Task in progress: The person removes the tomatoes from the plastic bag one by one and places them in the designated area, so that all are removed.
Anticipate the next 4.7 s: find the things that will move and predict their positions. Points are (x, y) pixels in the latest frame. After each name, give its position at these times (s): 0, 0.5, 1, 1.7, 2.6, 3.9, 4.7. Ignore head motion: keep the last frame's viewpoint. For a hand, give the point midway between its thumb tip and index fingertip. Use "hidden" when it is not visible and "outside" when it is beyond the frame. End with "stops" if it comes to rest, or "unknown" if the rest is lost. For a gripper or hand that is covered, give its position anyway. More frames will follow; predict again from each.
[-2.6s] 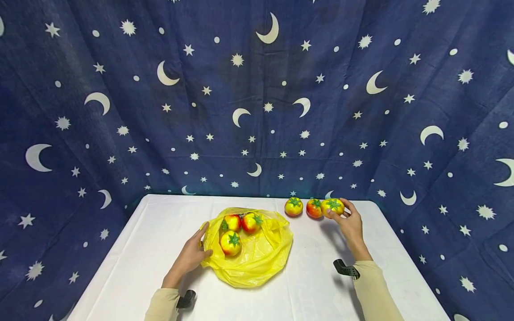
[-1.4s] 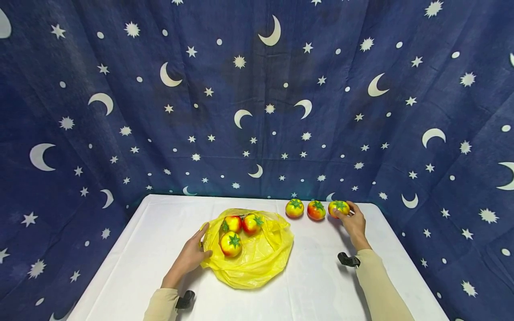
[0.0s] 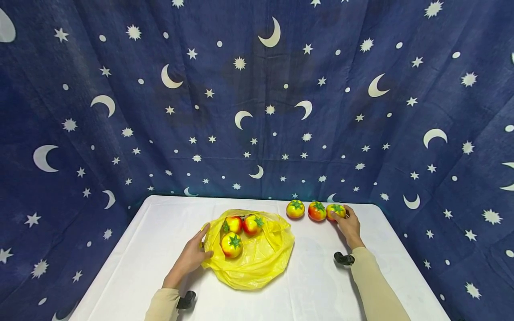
right hand: (343, 210) (346, 212) (347, 204) (337, 202) (313, 213) (277, 238) (261, 242)

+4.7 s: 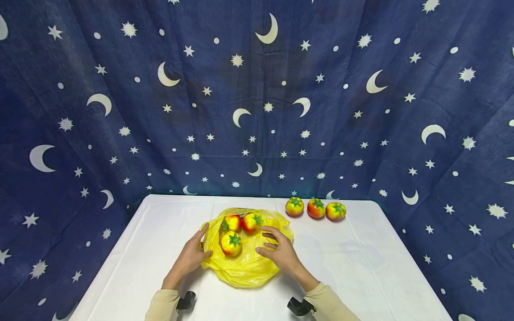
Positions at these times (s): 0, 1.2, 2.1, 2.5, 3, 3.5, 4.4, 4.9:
yellow-red toy tomato: (231, 243) (231, 243) (231, 243) (231, 243) (233, 243) (232, 243) (234, 240) (245, 234)
right hand: (260, 240) (237, 242) (233, 244) (232, 245) (233, 244) (232, 244) (235, 241) (247, 234)

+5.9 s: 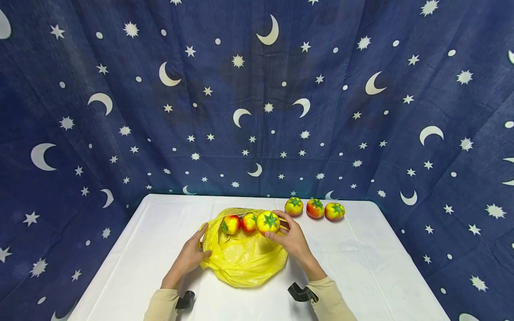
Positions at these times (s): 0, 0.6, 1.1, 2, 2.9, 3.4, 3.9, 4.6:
yellow-red toy tomato: (268, 223) (279, 220) (290, 219) (300, 221) stops
right hand: (271, 224) (282, 220) (293, 219) (303, 221) (304, 224) (304, 223) (309, 220) (304, 208)

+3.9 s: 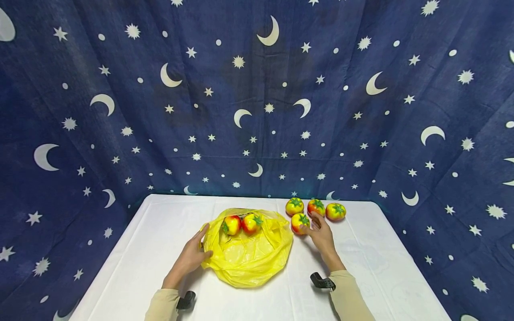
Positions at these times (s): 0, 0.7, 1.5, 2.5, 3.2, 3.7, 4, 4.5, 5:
right hand: (309, 220) (304, 208) (279, 209) (257, 218) (254, 219) (252, 220) (251, 222) (249, 227) (251, 227)

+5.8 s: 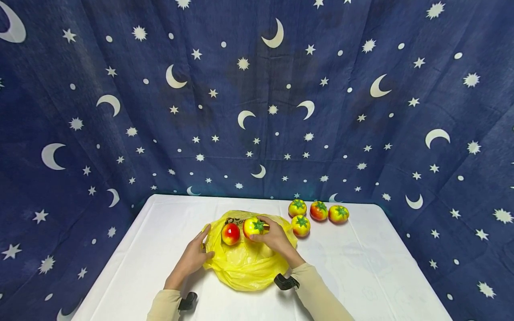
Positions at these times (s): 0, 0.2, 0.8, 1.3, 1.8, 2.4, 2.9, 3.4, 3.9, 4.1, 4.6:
yellow-red toy tomato: (255, 228) (255, 228) (257, 227) (264, 224) (275, 221) (287, 220) (295, 221) (304, 221) (314, 222) (317, 222) (320, 225)
right hand: (254, 228) (255, 229) (257, 226) (263, 223) (276, 219) (288, 219) (297, 220) (306, 220) (317, 221) (321, 221) (323, 225)

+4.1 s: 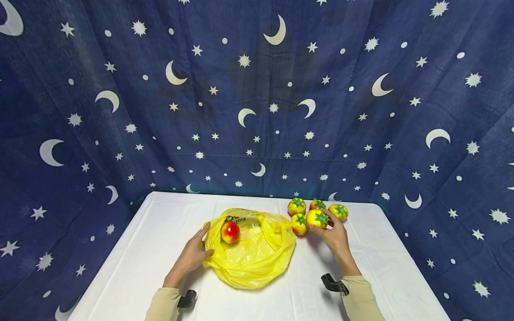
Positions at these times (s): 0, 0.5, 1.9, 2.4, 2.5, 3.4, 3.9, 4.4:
right hand: (320, 220) (322, 224) (324, 225) (326, 217) (325, 216) (299, 211) (278, 216) (262, 219)

